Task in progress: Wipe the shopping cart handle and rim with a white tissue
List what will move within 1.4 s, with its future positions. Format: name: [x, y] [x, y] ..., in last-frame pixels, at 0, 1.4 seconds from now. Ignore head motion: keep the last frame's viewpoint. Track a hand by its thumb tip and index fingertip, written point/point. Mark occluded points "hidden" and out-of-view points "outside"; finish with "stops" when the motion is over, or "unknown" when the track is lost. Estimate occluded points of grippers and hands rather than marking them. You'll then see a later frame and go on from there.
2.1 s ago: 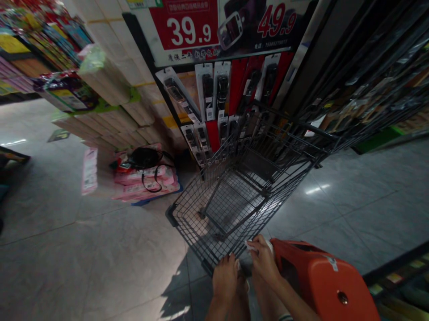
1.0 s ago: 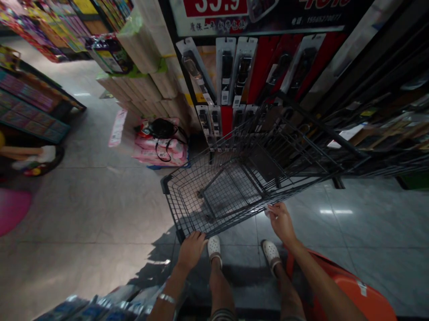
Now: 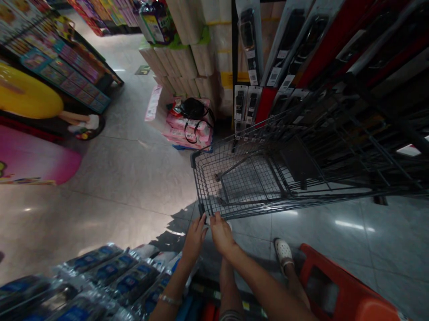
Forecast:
left hand: [203, 227]/[205, 214] [199, 213]/[190, 202]
right hand: [217, 224]/[211, 219] [305, 212]/[293, 201]

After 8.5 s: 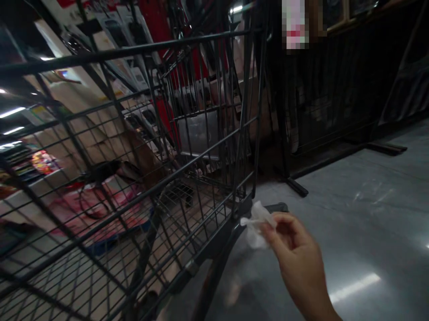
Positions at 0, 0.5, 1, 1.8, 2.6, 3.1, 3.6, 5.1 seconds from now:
white tissue: [257, 225] [221, 254] [225, 237] [224, 250] [212, 294] [226, 272] outside [204, 320]
dark wire shopping cart: hidden hidden [116, 202] [86, 224] [118, 217] [102, 224] [126, 215] hidden
right hand: [264, 224]/[266, 223] [227, 260]/[213, 261] [238, 243]/[224, 242] [232, 254]/[222, 254] [226, 296]/[205, 300] [230, 276]/[221, 283] outside outside

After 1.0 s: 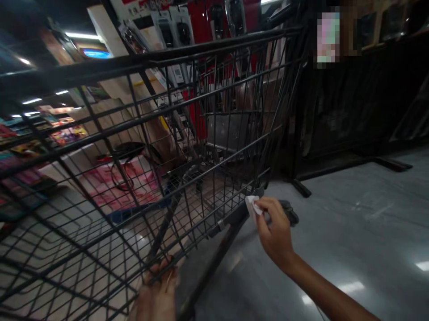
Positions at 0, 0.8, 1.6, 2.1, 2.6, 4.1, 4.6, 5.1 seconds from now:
white tissue: [253, 206] [254, 213] [247, 235] [257, 224] [220, 273] [255, 235] [197, 279] [254, 202]
dark wire shopping cart: [168, 174] [165, 182] [185, 181] [176, 184] [179, 183] hidden hidden [169, 178]
left hand: [139, 282]/[158, 268] [175, 281]/[184, 272] [212, 284]/[210, 275] [193, 315]/[200, 279] [201, 290]/[202, 285] unknown
right hand: [262, 211]/[253, 209] [259, 216]/[253, 215] [254, 239]/[245, 236] [259, 227]/[255, 228] [225, 283]/[219, 282] [262, 240]/[252, 237] [206, 308]/[195, 293] [258, 213]/[249, 204]

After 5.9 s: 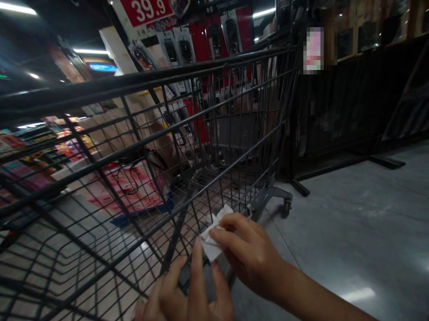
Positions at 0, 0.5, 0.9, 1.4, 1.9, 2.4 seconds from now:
white tissue: [214, 235] [257, 185] [268, 175] [246, 201] [216, 246] [234, 228]
right hand: [227, 239]/[212, 235] [261, 193]/[251, 185] [267, 179]/[262, 175] [247, 206]/[242, 202] [224, 251]/[213, 247] [242, 224]/[233, 225]

